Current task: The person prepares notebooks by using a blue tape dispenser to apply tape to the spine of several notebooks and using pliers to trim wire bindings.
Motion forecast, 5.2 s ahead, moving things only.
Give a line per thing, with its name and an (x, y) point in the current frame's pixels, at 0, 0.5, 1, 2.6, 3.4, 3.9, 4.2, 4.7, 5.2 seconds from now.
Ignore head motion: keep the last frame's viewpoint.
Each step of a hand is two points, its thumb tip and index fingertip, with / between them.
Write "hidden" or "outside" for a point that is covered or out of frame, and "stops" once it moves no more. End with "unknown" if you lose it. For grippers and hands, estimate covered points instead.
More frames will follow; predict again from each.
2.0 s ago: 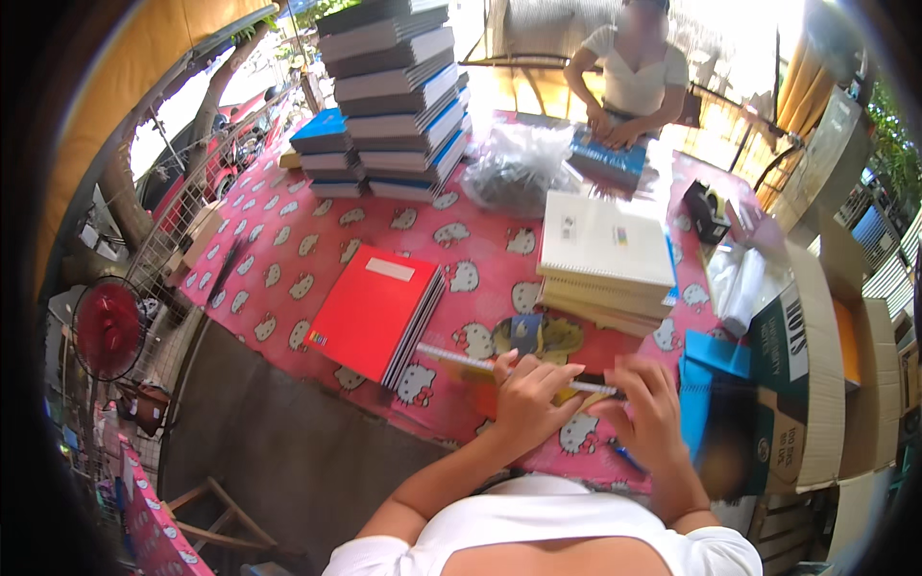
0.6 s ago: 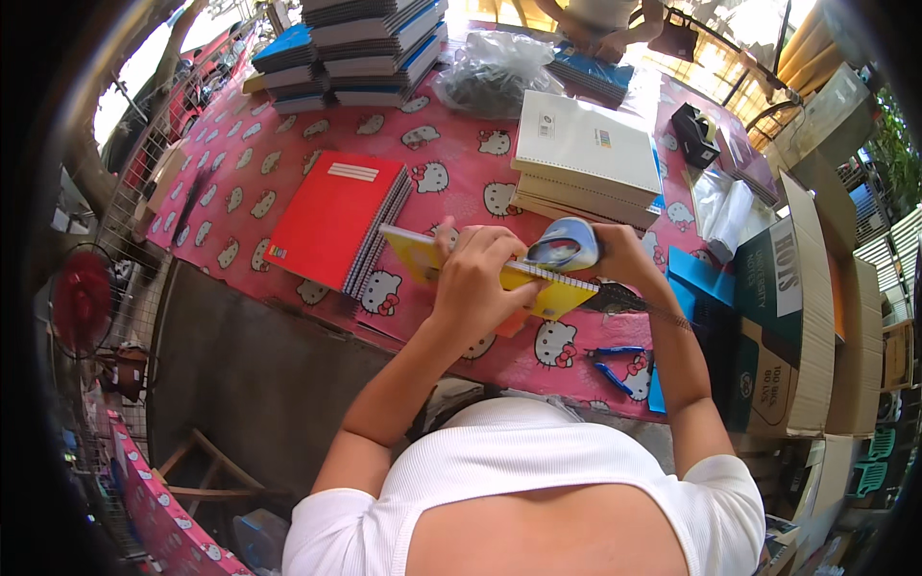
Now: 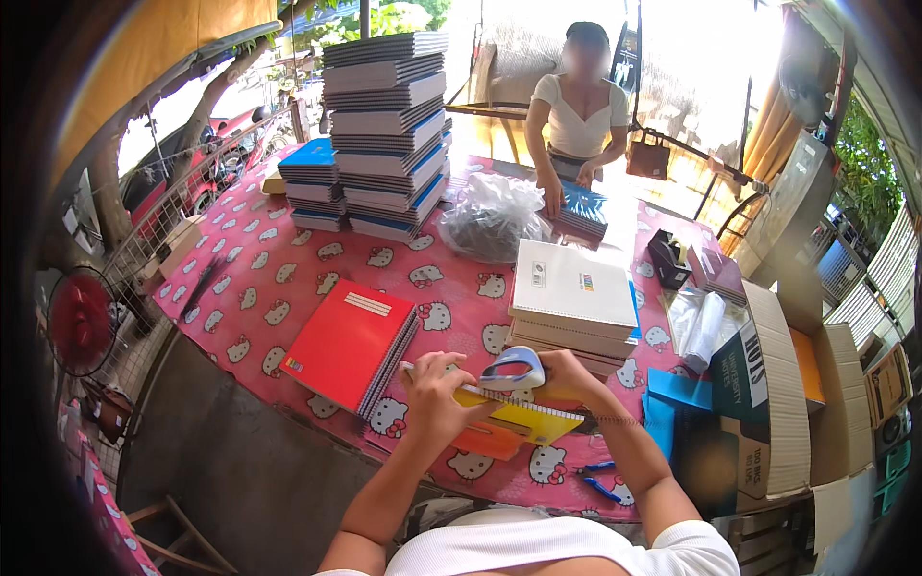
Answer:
yellow notebook: (511, 415) (504, 410) (489, 413) (475, 405) (380, 318) (348, 334) (345, 345) stops
blue and white slipper: (513, 372) (503, 348) (490, 338) hidden (519, 378) stops
blue-handled pliers: (595, 478) (595, 478) (595, 478) (542, 481) (586, 460) (588, 467) stops
black spiral coil: (562, 412) (562, 412) (562, 412) (533, 425) (349, 257) (310, 308) (307, 315) (305, 323) (305, 323)
left hand: (492, 403)/(469, 387) (460, 387)/(435, 361) (408, 374)/(405, 357) (501, 468)/(501, 456) (278, 326)/(270, 341) (277, 349)/(278, 344) (270, 355)/(274, 347) (270, 344)/(265, 336) (500, 435)/(510, 402)
right hand: (529, 393)/(521, 367) (505, 376)/(491, 350) (479, 378)/(461, 349) (539, 498)/(549, 468) (581, 463)/(594, 449) (571, 384)/(578, 371) (508, 345)/(510, 342) (488, 318)/(480, 304) (515, 317)/(512, 309)

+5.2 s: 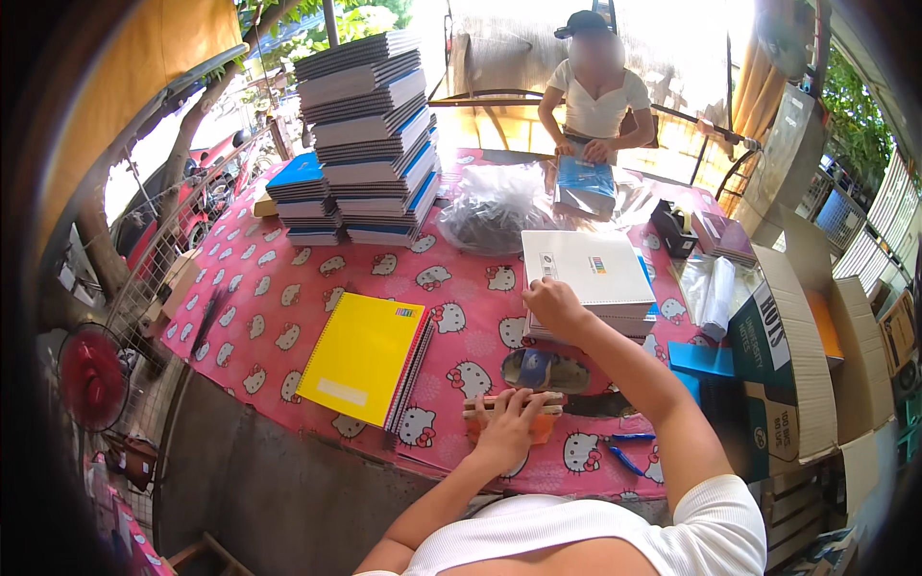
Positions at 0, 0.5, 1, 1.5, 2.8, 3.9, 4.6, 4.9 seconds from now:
white notebook: (586, 268) (547, 322) (559, 391) (507, 394) stops
black spiral coil: hidden hidden hidden hidden (720, 401) (633, 400) (648, 403) (647, 400)
left hand: (534, 429)/(539, 395) (517, 379)/(501, 353) (486, 400)/(478, 392) (460, 397)/(423, 370) (586, 405)/(585, 398) (593, 409)/(583, 401) (593, 405)/(584, 396) (592, 403)/(587, 393)
right hand: (532, 308)/(529, 299) (520, 373)/(504, 341) (588, 398)/(589, 384) (562, 421)/(562, 398) (702, 372)/(709, 374) (609, 404)/(600, 389) (610, 407)/(606, 397) (607, 401)/(610, 388)

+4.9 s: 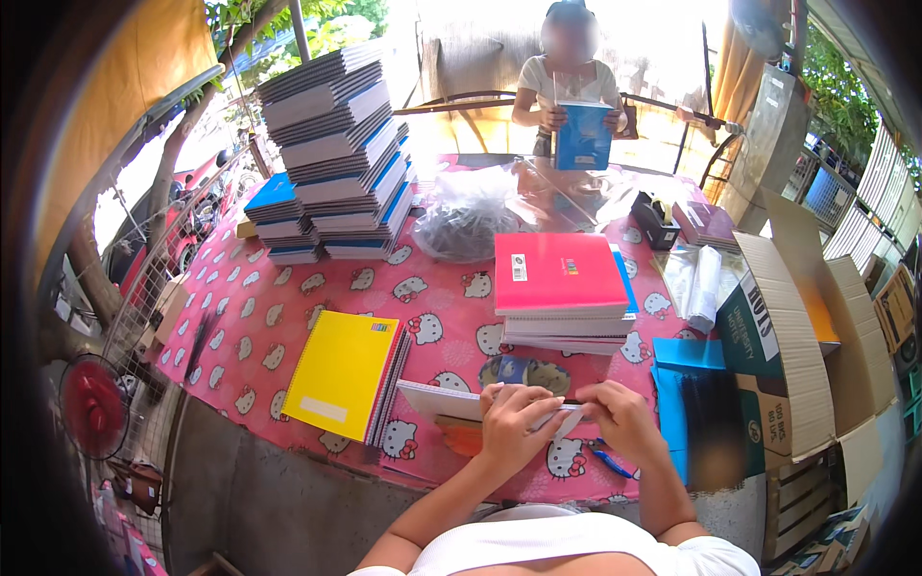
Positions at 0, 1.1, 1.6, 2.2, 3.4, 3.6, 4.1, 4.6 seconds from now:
white notebook: (475, 409) (472, 412) (476, 413) (485, 412) (490, 414) (488, 412) (501, 417) (514, 419)
blue and white slipper: (524, 374) (524, 374) (524, 374) (546, 344) (624, 374) (641, 364) (566, 377) (514, 359)
left hand: (565, 411)/(559, 401) (558, 415)/(557, 402) (549, 423)/(539, 404) (543, 414)/(531, 404) (542, 422)/(525, 405) (539, 421)/(525, 398) (508, 415)/(486, 401) (481, 404)/(456, 387)
right hand: (582, 408)/(584, 395) (572, 413)/(580, 400) (565, 404)/(570, 380) (562, 375)/(565, 349) (596, 397)/(589, 368) (590, 404)/(580, 379) (568, 402)/(553, 367) (533, 386)/(515, 346)

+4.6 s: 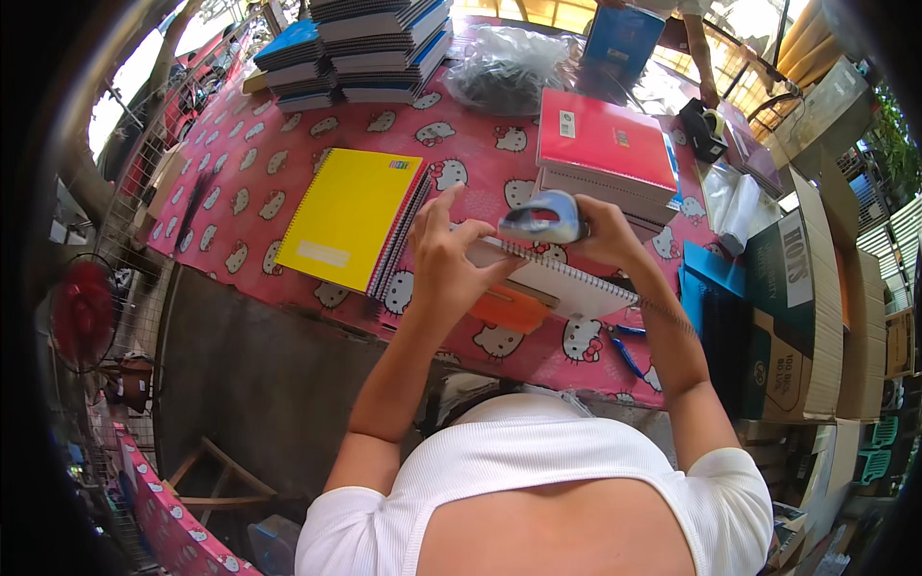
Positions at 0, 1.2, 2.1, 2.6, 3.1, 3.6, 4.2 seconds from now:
white notebook: (545, 281) (517, 274) (513, 274) (527, 272) (502, 276) (504, 271) (494, 253)
blue and white slipper: (545, 219) (587, 243) stops
blue-handled pliers: (622, 344) (622, 344) (622, 336) (644, 347) (594, 376) (575, 395) hidden
black spiral coil: (583, 275) (546, 265) (523, 259) (622, 313) (584, 303) (599, 296) (586, 269)
left hand: (509, 258)/(483, 234) (446, 207)/(426, 195) (435, 227)/(437, 209) (493, 332)/(480, 322) (540, 342)/(533, 334) (528, 347)/(545, 339) (508, 308)/(493, 280)
right hand: (567, 249)/(553, 202) (615, 299)/(629, 265) (613, 343)/(630, 320) (631, 352)/(645, 335) (572, 390)/(590, 352) (583, 374)/(559, 382) (525, 297)/(500, 257)

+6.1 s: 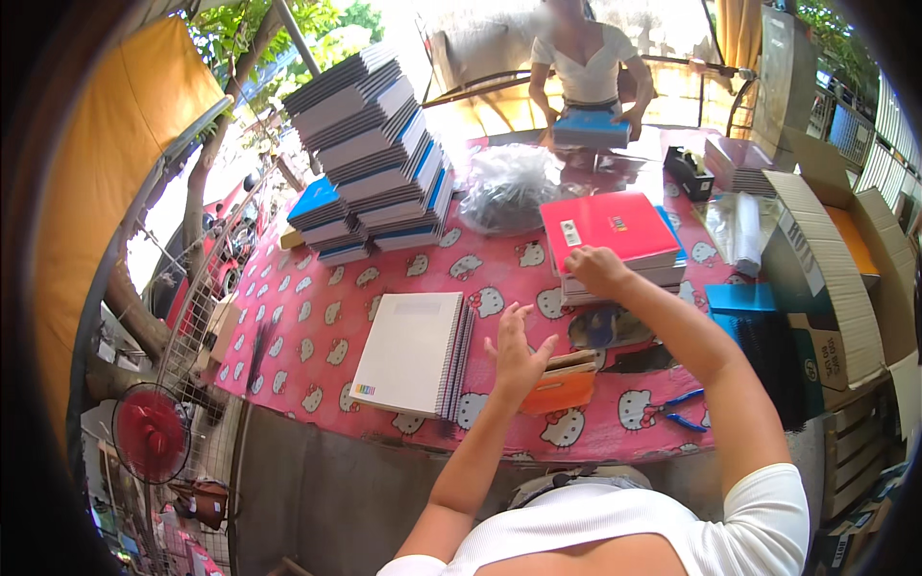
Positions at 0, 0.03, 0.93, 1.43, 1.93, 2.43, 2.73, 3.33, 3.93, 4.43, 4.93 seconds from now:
pink notebook: (609, 230) (612, 230) (546, 332) (543, 354) (542, 366) (551, 358) (554, 361) (549, 363) (546, 356) (557, 356) (560, 360)
black spiral coil: hidden hidden hidden hidden hidden (752, 348) (695, 339) (681, 344) (674, 358) (673, 355) (669, 348)
left hand: (547, 338)/(520, 306) (552, 338)/(527, 305) (470, 347)/(459, 340) (494, 364)/(463, 339) (622, 378)/(618, 330) (621, 358)/(617, 352) (628, 366)/(618, 360) (630, 358)/(622, 354) (632, 363)/(623, 357) (634, 357)/(621, 350) (607, 361)/(602, 348)
right hand: (581, 272)/(574, 267) (583, 271)/(576, 265) (606, 347)/(600, 330) (605, 363)/(607, 345) (607, 400)/(613, 384) (737, 343)/(742, 337) (690, 343)/(690, 332) (646, 337)/(646, 332) (647, 361)/(641, 355) (647, 357)/(643, 350) (648, 360)/(645, 339)

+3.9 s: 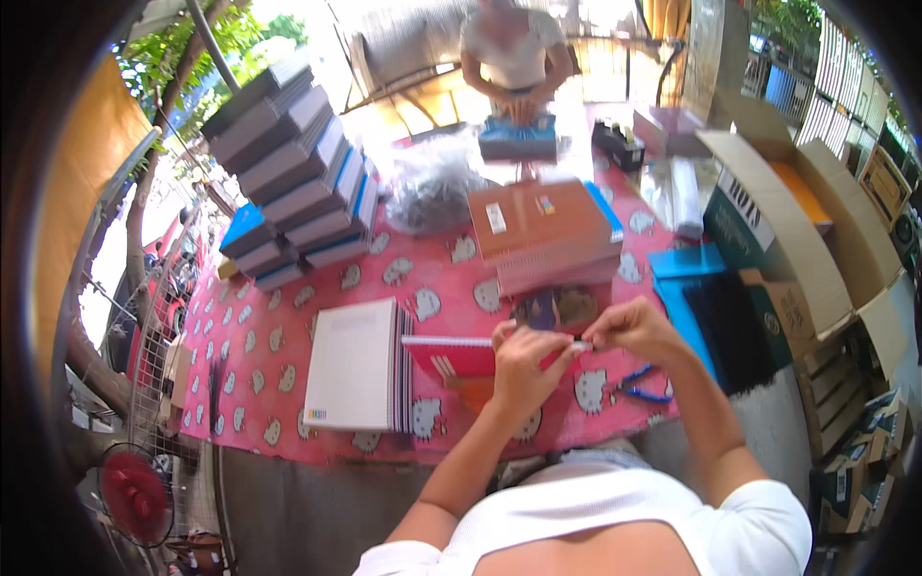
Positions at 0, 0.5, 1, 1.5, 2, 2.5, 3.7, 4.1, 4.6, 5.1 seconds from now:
pink notebook: (483, 356) (490, 357) (494, 360) (490, 359) (498, 361) (492, 361) (519, 364) (511, 359) (506, 357) (518, 356)
blue and white slipper: (555, 308) (555, 308) (555, 308) (555, 308) (555, 308) (591, 314) (534, 280) (478, 305) (471, 297) (564, 319)
black spiral coil: (619, 338) (618, 336) (611, 330) (614, 329) (626, 337) (511, 353) (511, 353) (511, 353) (511, 353) (507, 345)
left hand: (577, 348)/(567, 343) (578, 341)/(564, 336) (551, 349)/(543, 337) (552, 354)/(546, 342) (555, 357)/(544, 336) (552, 355)/(532, 348) (477, 353)/(445, 343) (461, 355)/(430, 342) (431, 361)/(412, 341) (417, 350)/(414, 342)
right hand: (594, 343)/(587, 337) (592, 339)/(587, 333) (594, 342)/(588, 321) (584, 349)/(588, 332) (584, 339)/(583, 314) (602, 329)/(580, 300) (532, 330)/(501, 301) (507, 324)/(476, 296) (479, 330)/(454, 311) (596, 350)/(604, 321)

